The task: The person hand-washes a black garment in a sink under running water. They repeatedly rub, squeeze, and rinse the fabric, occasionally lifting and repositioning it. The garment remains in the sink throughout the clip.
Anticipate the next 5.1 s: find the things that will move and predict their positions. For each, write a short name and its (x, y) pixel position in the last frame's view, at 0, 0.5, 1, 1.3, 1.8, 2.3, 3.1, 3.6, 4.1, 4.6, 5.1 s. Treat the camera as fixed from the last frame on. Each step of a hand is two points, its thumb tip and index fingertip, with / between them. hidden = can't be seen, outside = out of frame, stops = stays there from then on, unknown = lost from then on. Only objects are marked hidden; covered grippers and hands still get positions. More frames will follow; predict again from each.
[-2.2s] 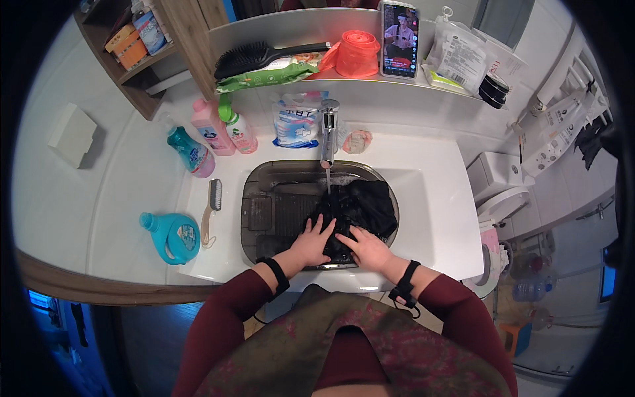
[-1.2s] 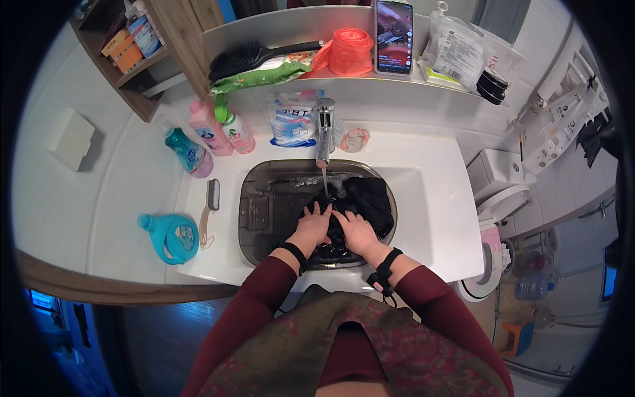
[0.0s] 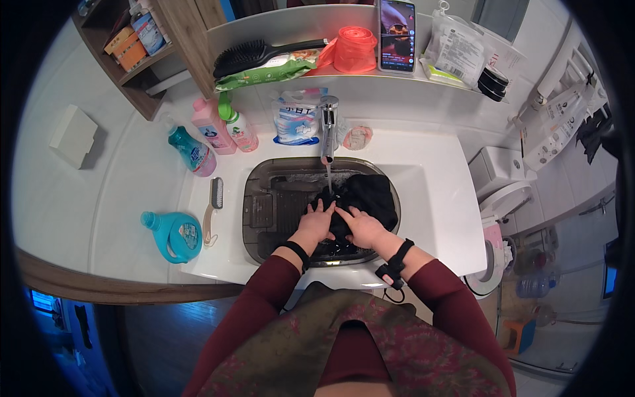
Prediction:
black garment: (353, 208) (351, 212) (347, 215) (346, 213) (340, 219) (345, 217) (343, 214) (341, 217) (364, 212) (359, 213) (351, 212)
left hand: (331, 241)/(334, 202) (330, 234)/(333, 204) (312, 226)/(329, 194) (331, 250)/(340, 203) (333, 229)/(338, 182) (332, 235)/(334, 195) (331, 236)/(336, 189) (333, 198)/(302, 178) (352, 216)/(360, 210) (354, 265)/(348, 214) (350, 236)/(329, 188)
right hand: (349, 238)/(338, 208) (369, 235)/(358, 197) (354, 235)/(350, 219) (357, 248)/(354, 219) (353, 220)/(348, 193) (360, 224)/(352, 202) (343, 233)/(345, 201) (341, 205)/(361, 186) (356, 186)/(359, 169) (361, 251)/(365, 226) (347, 222)/(353, 198)

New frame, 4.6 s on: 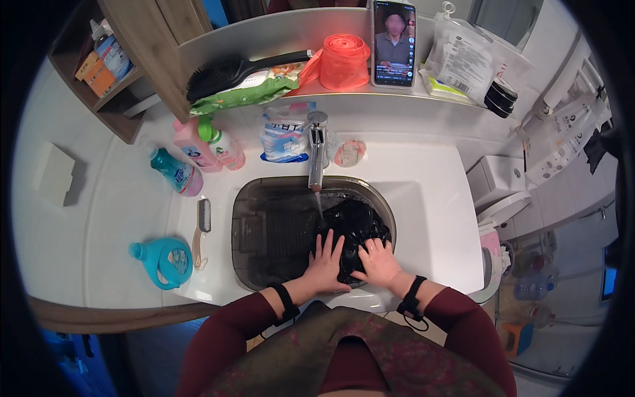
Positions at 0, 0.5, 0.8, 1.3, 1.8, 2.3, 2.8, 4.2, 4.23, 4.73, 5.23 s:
left hand: (347, 286)/(341, 234) (343, 255)/(320, 205) (339, 240)/(324, 192) (336, 275)/(328, 223) (339, 257)/(325, 207) (337, 251)/(330, 201) (343, 281)/(334, 229) (337, 278)/(341, 237) (338, 282)/(342, 240) (341, 256)/(335, 205) (334, 254)/(333, 207)
right hand: (354, 272)/(358, 246) (340, 240)/(346, 215) (339, 218)/(355, 196) (347, 257)/(350, 244) (336, 241)/(343, 216) (341, 212)/(357, 196) (349, 267)/(347, 243) (347, 265)/(353, 230) (348, 269)/(351, 235) (344, 239)/(349, 212) (348, 222)/(353, 209)

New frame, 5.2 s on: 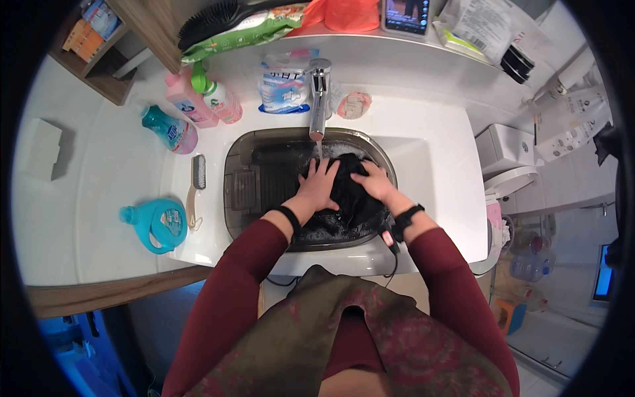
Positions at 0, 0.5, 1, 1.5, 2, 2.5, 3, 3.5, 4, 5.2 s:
left hand: (335, 211)/(335, 161) (337, 237)/(331, 180) (333, 204)/(327, 150) (327, 200)/(301, 161) (338, 229)/(324, 173) (325, 200)/(320, 164) (325, 198)/(342, 157) (332, 232)/(328, 182) (337, 200)/(326, 158) (317, 221)/(305, 180)
right hand: (350, 177)/(356, 164) (337, 225)/(340, 203) (335, 190)/(340, 165) (354, 162)/(357, 155) (360, 223)/(355, 206) (358, 209)/(352, 189) (365, 177)/(373, 159) (335, 230)/(345, 190) (332, 190)/(343, 157) (364, 172)/(358, 182)

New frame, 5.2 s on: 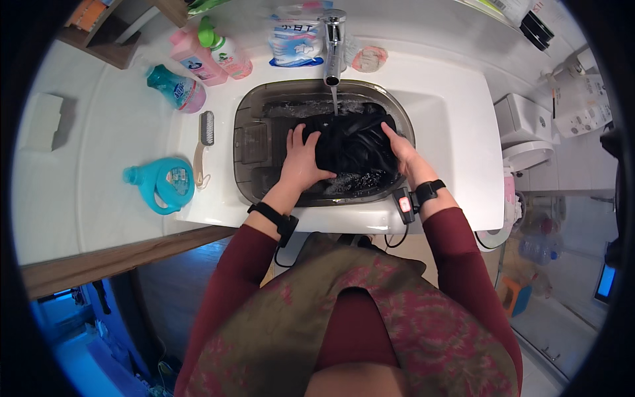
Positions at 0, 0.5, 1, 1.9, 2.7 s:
black garment: (352, 144) (360, 134) (354, 144) (362, 151) (369, 150)
left hand: (331, 176)/(319, 132) (361, 188)/(342, 159) (332, 166)/(305, 133) (356, 174)/(356, 115) (367, 153)/(384, 147)
right hand: (380, 127)/(373, 138) (360, 109)/(348, 101) (392, 167)/(361, 150) (383, 158)/(370, 127) (376, 107)/(390, 86)

